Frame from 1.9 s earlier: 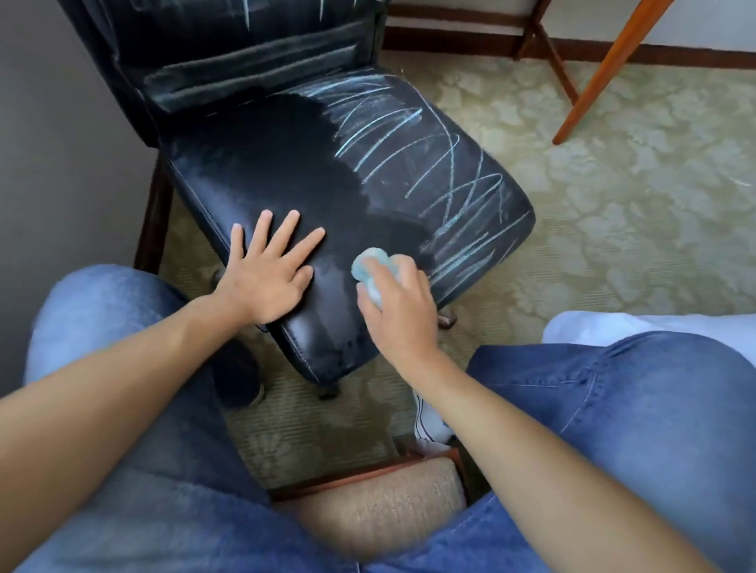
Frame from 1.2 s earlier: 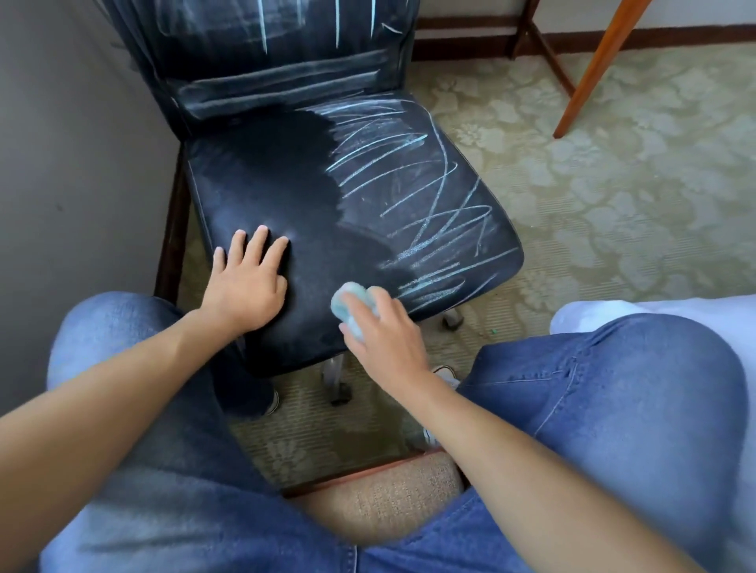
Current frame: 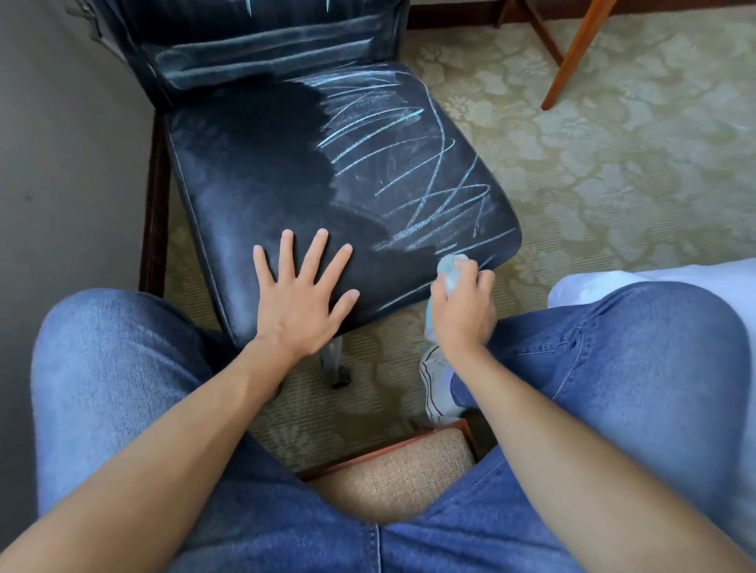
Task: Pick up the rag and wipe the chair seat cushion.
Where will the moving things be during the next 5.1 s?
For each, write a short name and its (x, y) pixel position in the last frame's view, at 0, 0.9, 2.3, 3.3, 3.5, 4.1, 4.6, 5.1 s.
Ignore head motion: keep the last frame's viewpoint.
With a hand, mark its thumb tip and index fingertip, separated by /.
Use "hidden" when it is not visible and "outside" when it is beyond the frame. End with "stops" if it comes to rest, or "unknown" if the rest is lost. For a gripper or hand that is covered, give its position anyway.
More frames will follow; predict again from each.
light blue rag: (445, 289) (369, 309) (380, 336) (438, 282) (315, 286) (502, 231) (485, 270) (487, 265)
left hand: (352, 288)/(342, 245) (339, 287)/(337, 249) (313, 321)/(357, 264) (276, 288)/(307, 257) (290, 282)/(317, 261) (326, 294)/(300, 245) (371, 310)/(361, 255) (369, 308)/(329, 245)
right hand: (438, 280)/(455, 268) (369, 319)/(378, 299) (414, 303)/(416, 311) (461, 264)/(472, 260) (302, 314)/(315, 277) (495, 249)/(501, 224) (487, 252)/(495, 242) (490, 245)/(501, 244)

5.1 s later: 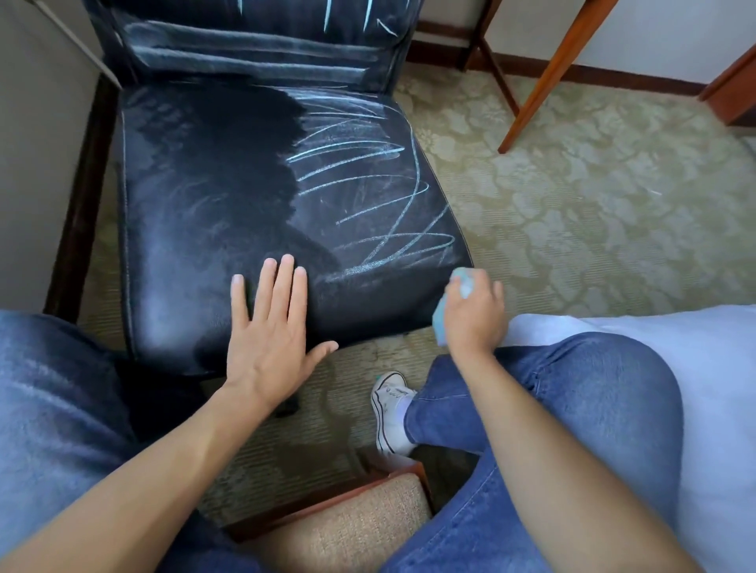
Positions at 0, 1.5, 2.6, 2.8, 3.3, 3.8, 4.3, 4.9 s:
light blue rag: (451, 301) (408, 265) (459, 303) (450, 333) (396, 329) (402, 324) (441, 295) (416, 308)
black leather swivel chair: (286, 198) (280, 190) (277, 218) (261, 234) (256, 234) (253, 223) (248, 223) (243, 223)
left hand: (329, 339)/(291, 268) (335, 323)/(323, 265) (271, 379)/(262, 297) (241, 403)/(235, 316) (281, 371)/(270, 329) (341, 353)/(351, 320) stops
right hand: (455, 282)/(466, 282) (401, 229)/(405, 224) (451, 274)/(460, 268) (440, 302)/(451, 296) (386, 311)/(388, 294) (390, 303)/(386, 292) (435, 257)/(428, 246) (400, 285)/(386, 277)

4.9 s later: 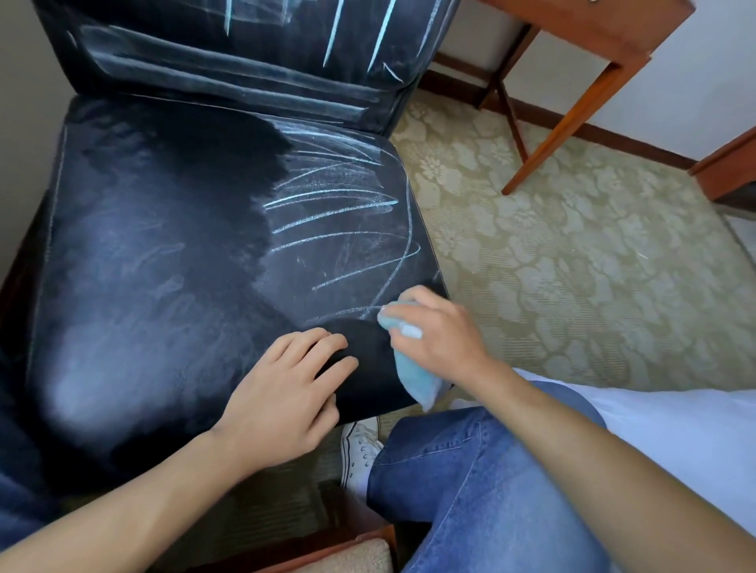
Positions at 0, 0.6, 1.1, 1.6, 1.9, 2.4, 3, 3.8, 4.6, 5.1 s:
light blue rag: (411, 357) (423, 329) (412, 325) (370, 346) (373, 339) (326, 372) (304, 353) (304, 328) (383, 304) (385, 319)
left hand: (329, 399)/(346, 363) (329, 398)/(351, 360) (328, 397)/(350, 356) (316, 402)/(324, 350) (274, 399)/(285, 350) (284, 379)/(258, 282) (251, 360)/(229, 271) (251, 358)/(230, 270) (268, 356)/(272, 280) (309, 343)/(310, 302)
right hand: (397, 329)/(385, 318) (416, 282)/(411, 274) (394, 293)/(387, 282) (354, 318)/(348, 312) (361, 300)/(359, 296) (312, 330)/(310, 324) (298, 302)/(295, 306) (287, 264)/(284, 261) (394, 261)/(387, 255) (378, 268)/(370, 260)

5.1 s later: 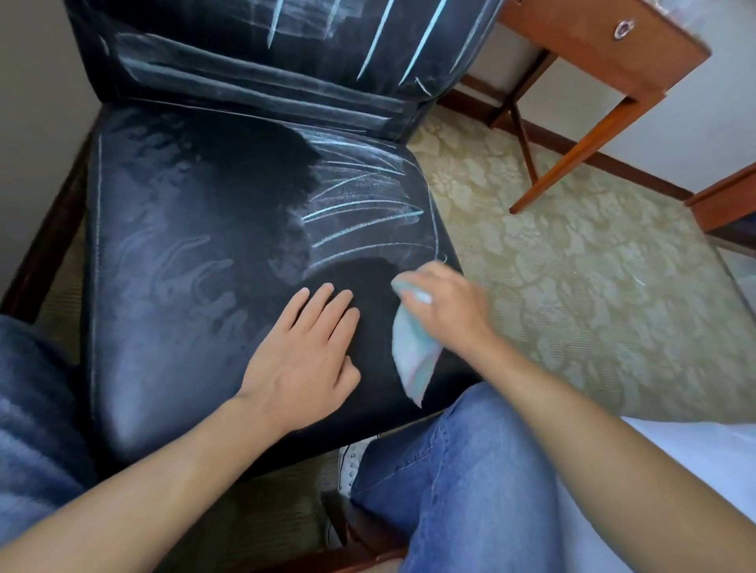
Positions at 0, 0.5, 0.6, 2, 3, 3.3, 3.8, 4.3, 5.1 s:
light blue rag: (413, 338) (439, 301) (433, 315) (441, 277) (408, 295) (403, 292) (376, 288) (324, 293) (364, 270)
left hand: (343, 360)/(342, 317) (362, 364)/(351, 310) (365, 365)/(354, 310) (366, 365)/(358, 313) (357, 369)/(349, 324) (341, 373)/(330, 288) (324, 389)/(309, 286) (310, 388)/(305, 285) (310, 382)/(305, 284)
right hand: (409, 287)/(401, 278) (442, 257)/(433, 254) (421, 270)/(412, 266) (432, 234)/(422, 225) (385, 250)/(374, 240) (380, 250)/(367, 242) (354, 252)/(340, 243) (303, 277)/(296, 255) (356, 214)/(355, 222)

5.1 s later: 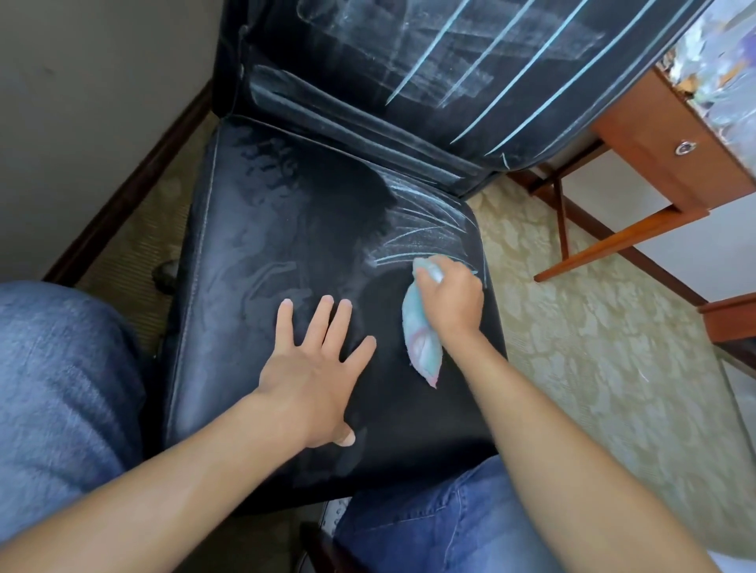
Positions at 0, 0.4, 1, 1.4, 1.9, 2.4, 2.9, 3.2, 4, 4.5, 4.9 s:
light blue rag: (421, 321) (396, 305) (399, 273) (392, 277) (463, 296) (451, 310) (464, 258) (454, 253) (468, 248) (459, 259) (432, 285)
black leather swivel chair: (345, 278) (346, 280) (345, 277) (341, 275) (340, 279) (341, 274) (330, 258) (324, 257) (356, 262) (359, 264) (358, 268)
left hand: (354, 422)/(369, 325) (353, 423)/(371, 325) (353, 421)/(370, 325) (357, 420)/(373, 324) (348, 408)/(378, 318) (388, 344)/(372, 316) (416, 308)/(411, 273) (412, 313)/(411, 280) (409, 311)/(417, 282) (407, 311)/(418, 284) (406, 311)/(422, 287)
right hand: (428, 268)/(423, 275) (386, 254)/(381, 251) (414, 228)/(411, 231) (391, 239)/(389, 232) (487, 264)/(485, 263) (457, 272)/(456, 261) (484, 222)/(480, 229) (463, 222)/(463, 214) (481, 217)/(480, 218) (470, 223)/(467, 221) (423, 251)/(422, 240)

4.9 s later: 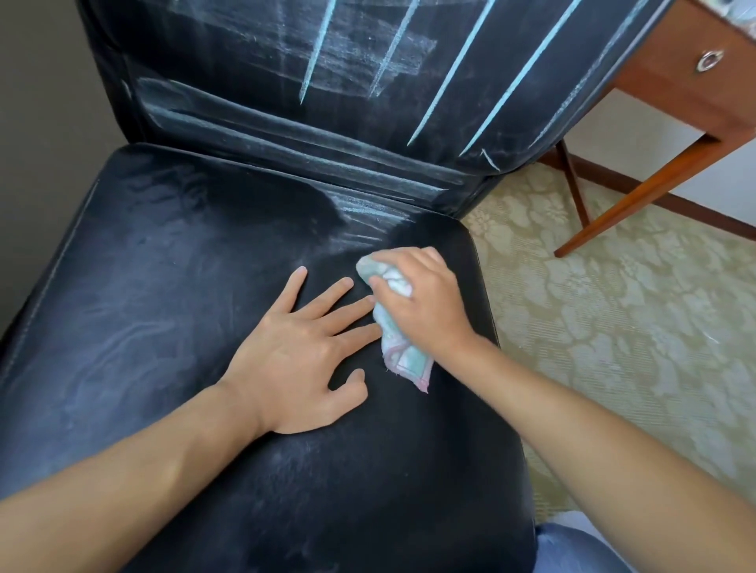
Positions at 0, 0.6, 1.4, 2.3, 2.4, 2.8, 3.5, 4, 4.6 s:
light blue rag: (396, 321) (377, 270) (236, 198) (213, 192) (267, 209) (368, 214) (77, 154) (351, 187) (370, 197)
black leather swivel chair: (283, 325) (278, 325) (273, 308) (273, 306) (273, 307) (273, 303) (275, 300) (267, 298) (274, 299)
left hand: (358, 371)/(380, 327) (297, 339)/(295, 319) (244, 291)/(263, 247) (215, 299)/(225, 236) (213, 295)/(221, 232) (207, 296)/(222, 236) (185, 290)/(184, 254) (190, 285)/(192, 232) (271, 274)/(248, 213)
right hand: (374, 279)/(371, 264) (391, 245)/(396, 215) (249, 188)/(243, 169) (219, 170)/(223, 166) (284, 178)/(290, 172) (386, 190)/(397, 193) (88, 135)/(93, 124) (365, 175)/(389, 182) (394, 173)/(414, 189)

